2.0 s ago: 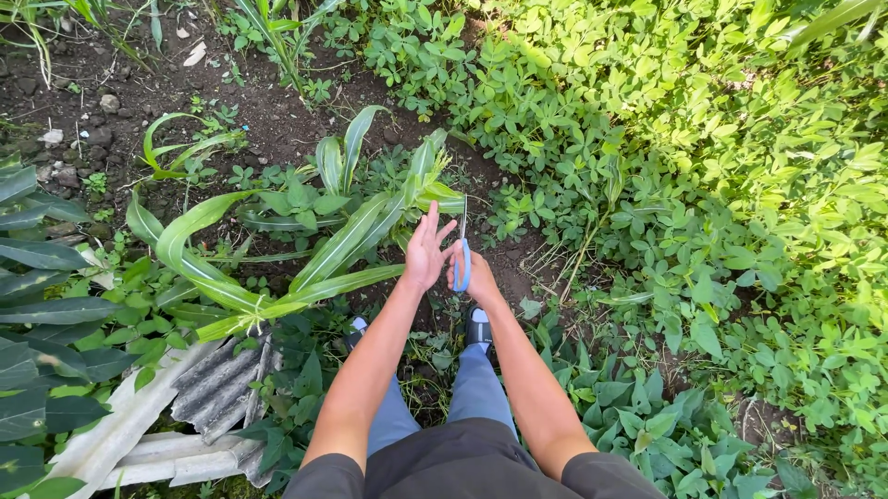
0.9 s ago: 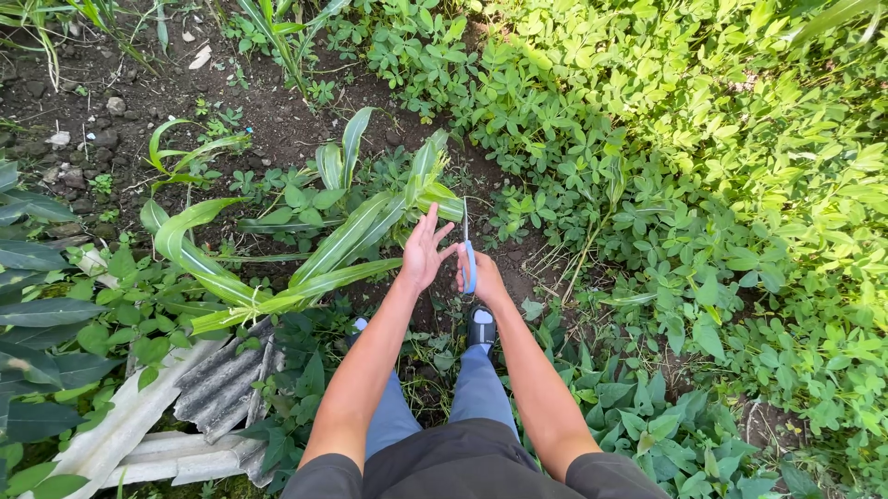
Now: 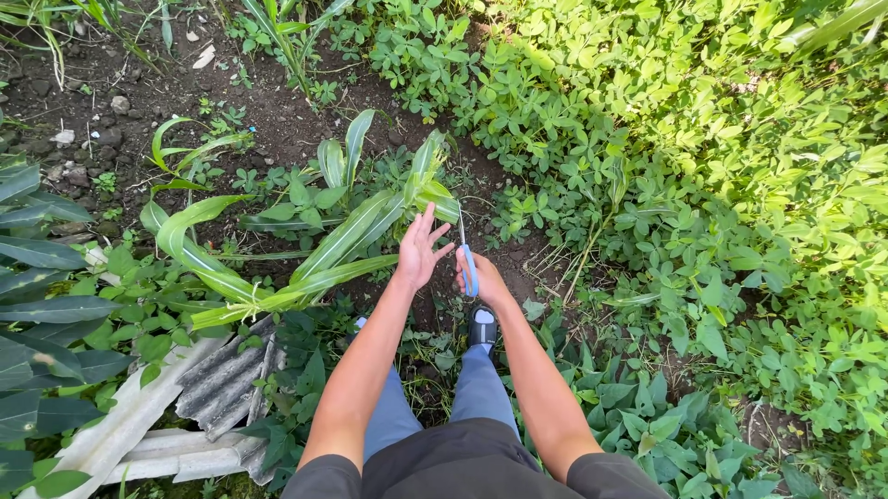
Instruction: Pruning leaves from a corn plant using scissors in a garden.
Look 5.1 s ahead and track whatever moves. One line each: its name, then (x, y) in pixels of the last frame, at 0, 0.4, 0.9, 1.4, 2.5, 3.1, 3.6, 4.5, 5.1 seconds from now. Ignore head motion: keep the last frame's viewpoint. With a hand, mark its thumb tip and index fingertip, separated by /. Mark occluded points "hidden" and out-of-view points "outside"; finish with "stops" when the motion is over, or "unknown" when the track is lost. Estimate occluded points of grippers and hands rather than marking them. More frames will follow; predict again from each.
left hand: (417, 215)/(432, 202) (417, 215)/(432, 202) (419, 215)/(433, 202) (419, 215)/(433, 202) (431, 219)/(439, 204) (436, 223)/(444, 207) (431, 220)/(440, 205) (430, 221)/(440, 207) (439, 222)/(443, 205)

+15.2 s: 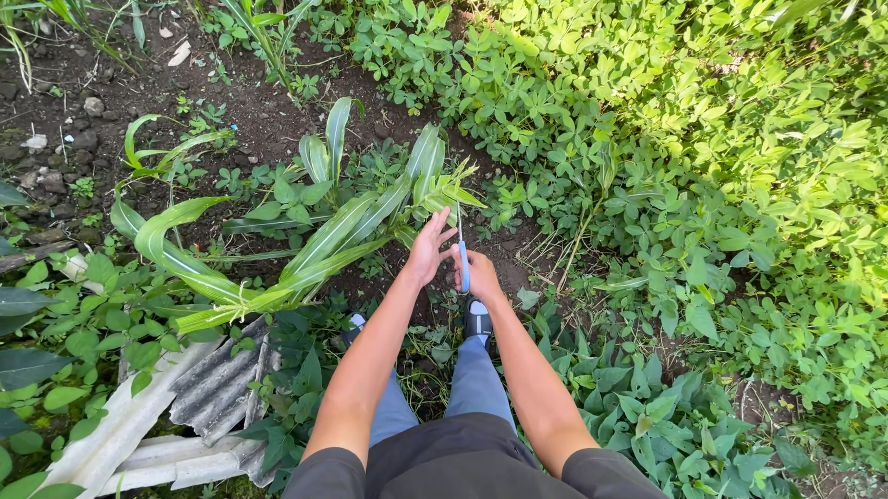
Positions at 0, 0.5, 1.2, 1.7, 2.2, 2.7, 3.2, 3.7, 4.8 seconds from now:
blue-handled scissors: (462, 249) (459, 257) (462, 250) (464, 254) (469, 258) (474, 289) (481, 308) (489, 310) (477, 291)
left hand: (434, 214)/(448, 207) (432, 210)/(447, 203) (443, 211)/(454, 204) (441, 216)/(451, 209) (438, 227)/(450, 217) (401, 268)/(417, 247) (387, 300)/(399, 268) (398, 270)/(400, 239) (426, 237)/(445, 222)
right hand: (453, 245)/(455, 269) (454, 251)/(449, 275) (454, 245)/(453, 269) (458, 247)/(453, 269) (461, 252)/(460, 278) (469, 285)/(458, 303) (474, 305)/(463, 321) (485, 306)/(473, 325) (471, 289)/(462, 304)

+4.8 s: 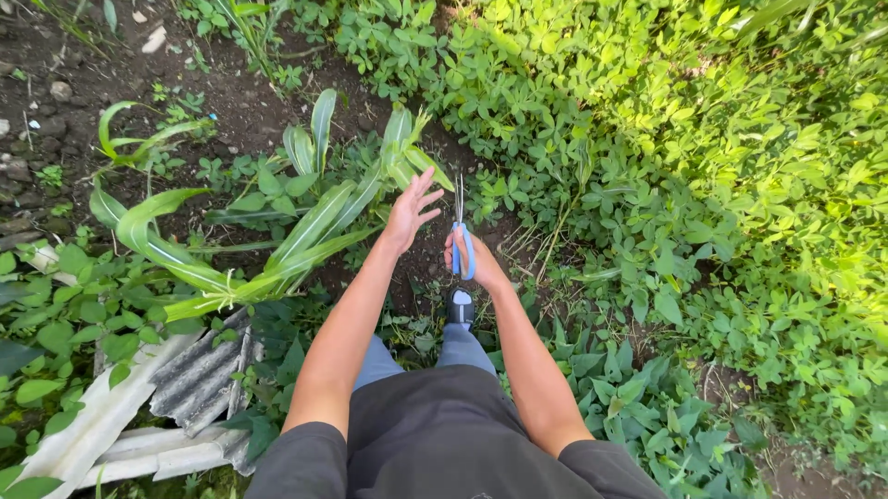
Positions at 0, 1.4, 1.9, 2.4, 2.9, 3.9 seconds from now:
left hand: (413, 176)/(431, 167) (421, 192)/(435, 178) (420, 193)/(435, 179) (421, 195)/(436, 181) stops

